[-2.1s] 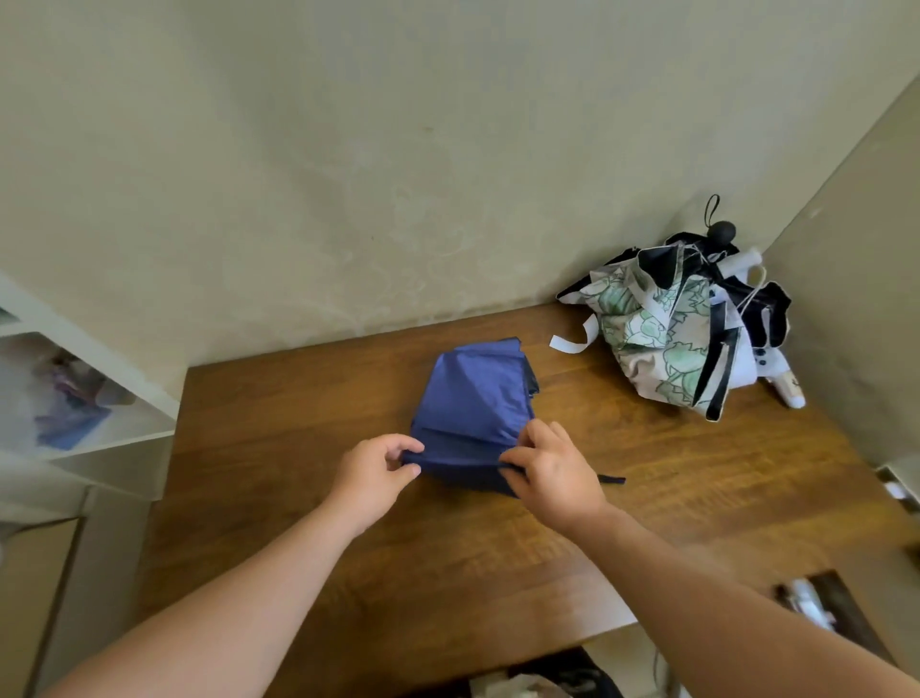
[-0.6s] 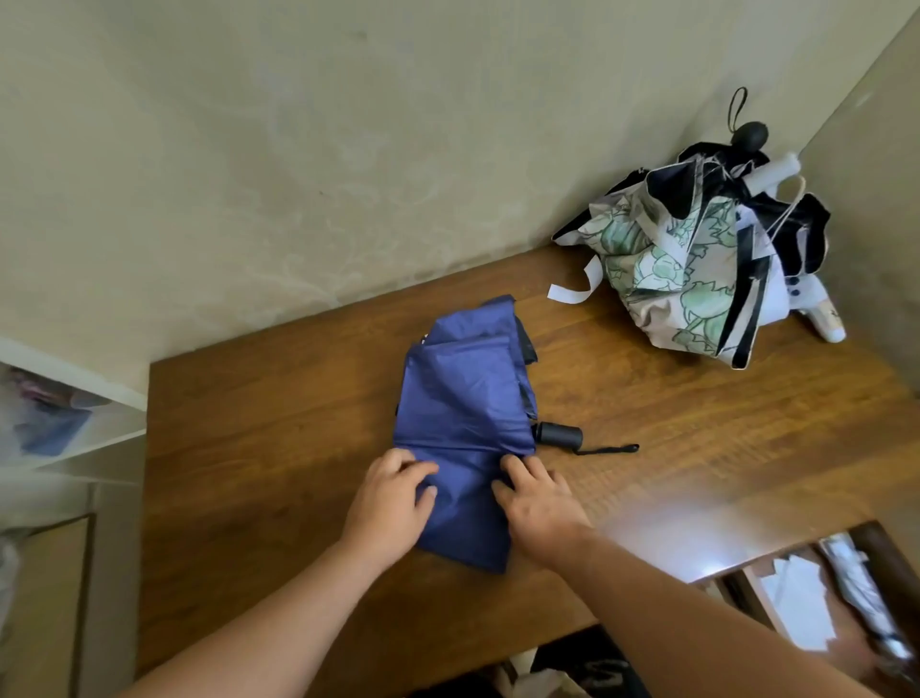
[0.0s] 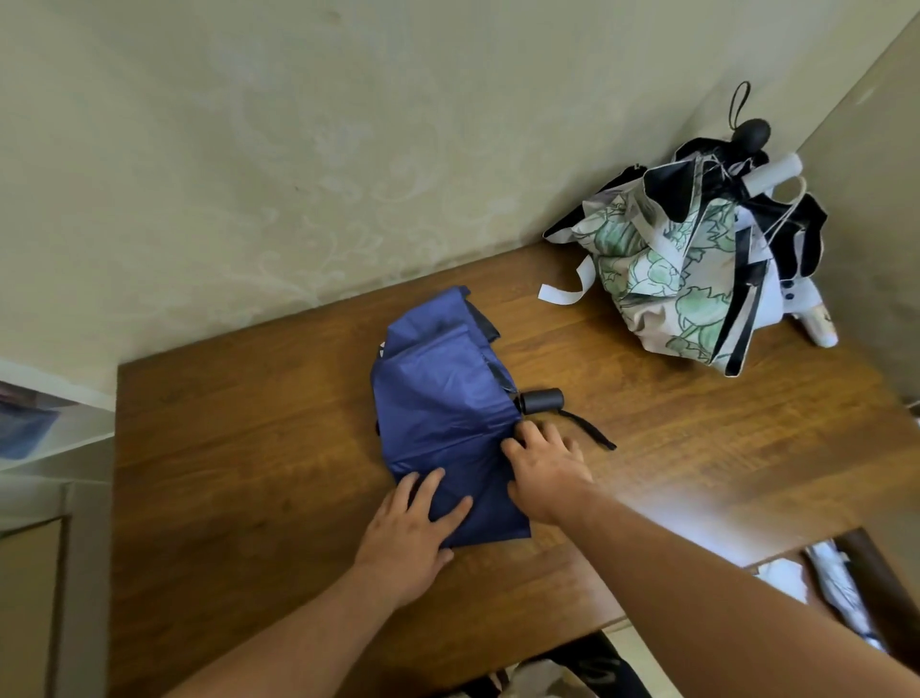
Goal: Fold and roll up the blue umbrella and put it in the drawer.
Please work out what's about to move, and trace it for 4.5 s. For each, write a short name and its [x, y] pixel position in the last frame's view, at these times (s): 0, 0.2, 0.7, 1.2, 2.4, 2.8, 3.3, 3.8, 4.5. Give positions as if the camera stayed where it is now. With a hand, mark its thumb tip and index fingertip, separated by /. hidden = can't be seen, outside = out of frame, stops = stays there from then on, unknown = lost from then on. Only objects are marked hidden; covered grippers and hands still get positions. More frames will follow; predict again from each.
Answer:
blue folding umbrella: [450, 423] [452, 424] [452, 430] [453, 431] [449, 439] [445, 446] [445, 451] [444, 445] [450, 430]
left hand: [455, 545]/[470, 488] [462, 555]/[478, 497] [433, 597]/[448, 538] [441, 536]/[438, 484] [395, 453]/[394, 424] [390, 453]/[392, 436] [391, 450]/[395, 443] [395, 467]/[397, 463] [407, 540]/[429, 535]
right hand: [511, 478]/[506, 447] [500, 475]/[499, 465] [513, 553]/[511, 448] [515, 557]/[513, 450] [497, 409]/[480, 359] [503, 422]/[500, 406] [520, 440]/[521, 437] [500, 472]/[496, 467] [519, 554]/[512, 546]

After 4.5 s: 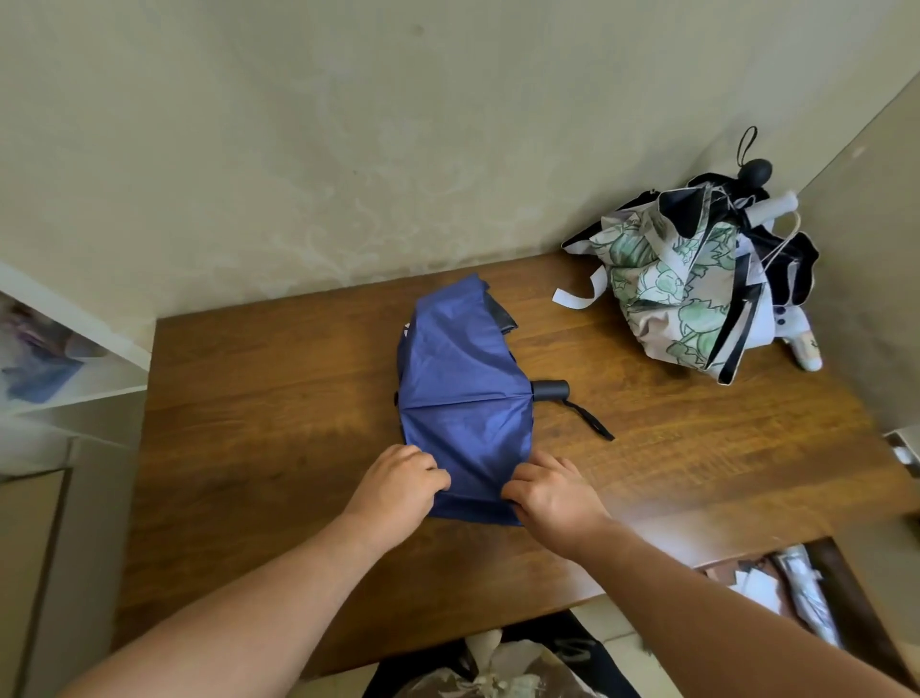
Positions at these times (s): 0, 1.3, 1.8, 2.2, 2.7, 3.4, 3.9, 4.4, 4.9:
blue folding umbrella: [464, 403] [464, 410] [463, 411] [465, 413] [469, 409] [471, 409] [469, 416] [473, 421] [465, 421]
left hand: [415, 499]/[436, 496] [470, 471]/[484, 435] [449, 516]/[451, 456] [447, 515]/[456, 474] [438, 341]/[408, 312] [433, 374]/[418, 332] [427, 392]/[420, 355] [432, 396]/[436, 350] [438, 429]/[441, 421]
right hand: [517, 522]/[512, 513] [509, 503]/[508, 421] [509, 486]/[502, 431] [510, 515]/[515, 421] [507, 516]/[511, 420] [541, 466]/[536, 443] [496, 399]/[506, 354] [525, 383]/[515, 350] [526, 440]/[525, 424]

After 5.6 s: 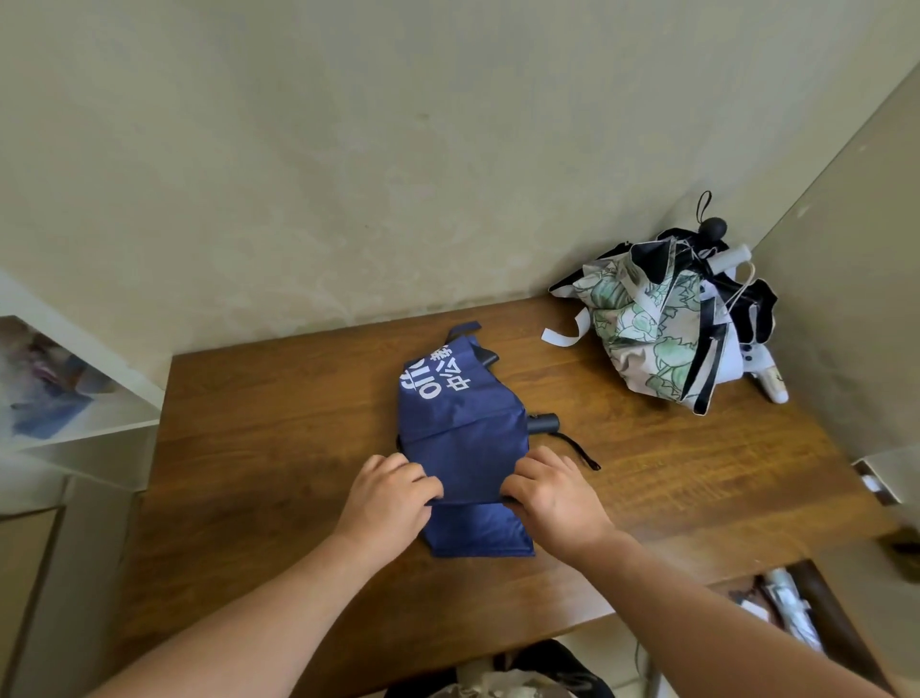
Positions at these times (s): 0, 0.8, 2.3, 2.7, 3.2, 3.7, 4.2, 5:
left hand: [432, 508]/[440, 498] [454, 538]/[470, 523] [450, 568]/[452, 515] [407, 421]/[407, 435] [430, 386]/[421, 374] [432, 439]/[406, 394] [416, 434]/[398, 400] [426, 419]/[420, 399]
right hand: [509, 504]/[511, 502] [489, 509]/[473, 474] [505, 532]/[508, 455] [510, 536]/[515, 455] [511, 538]/[516, 456] [517, 484]/[521, 477] [491, 426]/[516, 406] [529, 427]/[516, 412]

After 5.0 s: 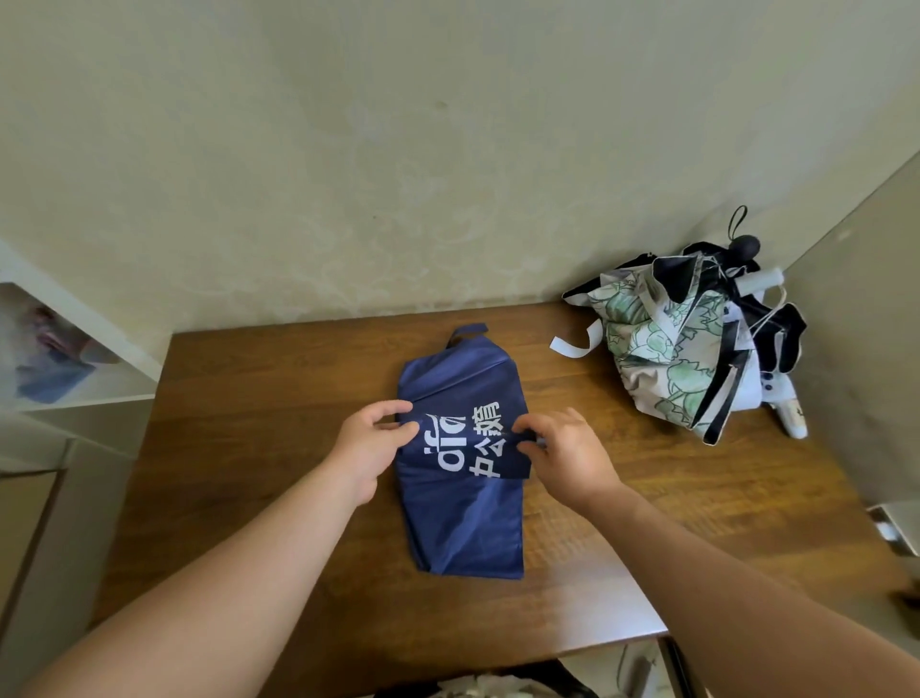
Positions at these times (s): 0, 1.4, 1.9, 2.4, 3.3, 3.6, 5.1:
left hand: [419, 427]/[414, 405] [420, 468]/[424, 459] [421, 489]/[419, 487] [415, 497]/[420, 487] [444, 526]/[471, 500] [454, 548]/[496, 525] [429, 542]/[455, 513]
right hand: [525, 445]/[514, 428] [522, 465]/[527, 457] [489, 531]/[491, 469] [524, 488]/[517, 474] [523, 578]/[506, 565] [490, 533]/[480, 505] [495, 564]/[510, 483]

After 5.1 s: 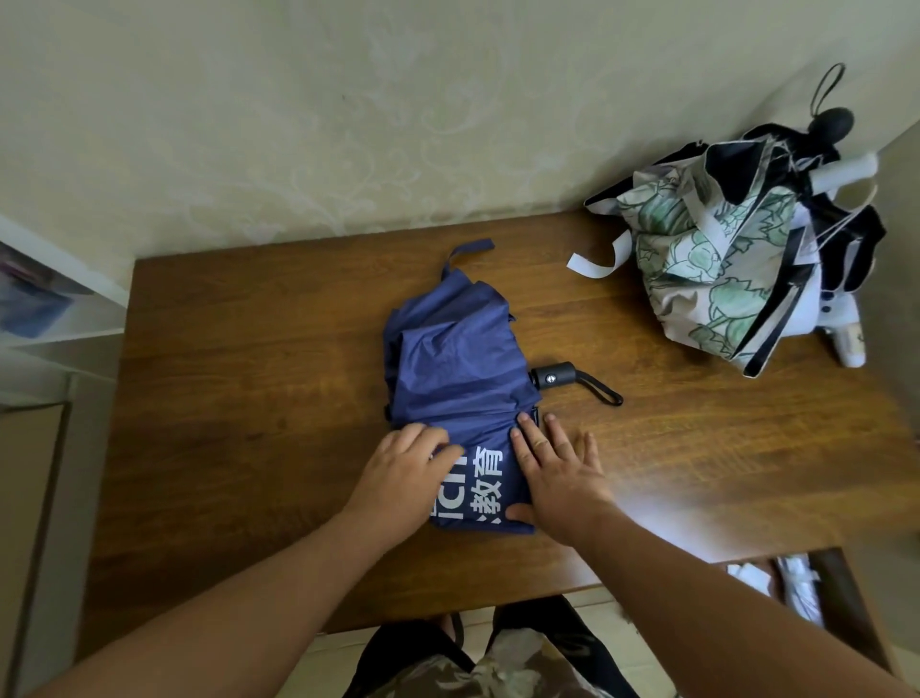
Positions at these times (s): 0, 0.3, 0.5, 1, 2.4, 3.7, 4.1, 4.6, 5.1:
left hand: [429, 484]/[457, 455] [466, 484]/[477, 434] [463, 493]/[473, 447] [406, 521]/[417, 505] [393, 416]/[391, 384] [436, 489]/[428, 454] [433, 488]/[439, 481] [422, 518]/[437, 509] [430, 511]/[454, 496]
right hand: [501, 505]/[518, 422] [506, 506]/[517, 414] [505, 499]/[501, 418] [509, 494]/[512, 435] [498, 394]/[493, 350] [524, 457]/[530, 450] [499, 518]/[487, 465] [537, 513]/[518, 505] [536, 540]/[521, 525]

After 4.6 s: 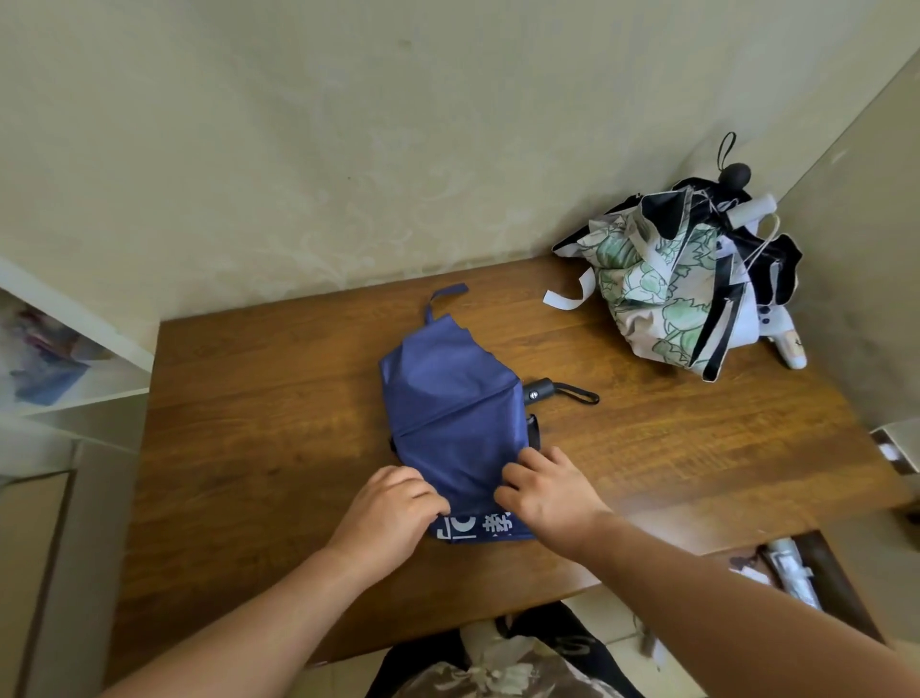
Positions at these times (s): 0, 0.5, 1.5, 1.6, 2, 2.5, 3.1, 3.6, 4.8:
left hand: [434, 526]/[447, 515] [441, 521]/[461, 507] [465, 561]/[481, 512] [458, 574]/[474, 523] [461, 501]/[487, 472] [462, 524]/[463, 471] [398, 427]/[396, 440] [396, 352]/[389, 335] [404, 400]/[401, 369]
right hand: [537, 512]/[519, 505] [540, 543]/[524, 530] [500, 520]/[488, 446] [506, 524]/[497, 444] [509, 536]/[508, 446] [489, 496]/[484, 459] [510, 531]/[508, 447] [500, 529]/[502, 446] [497, 361]/[489, 348]

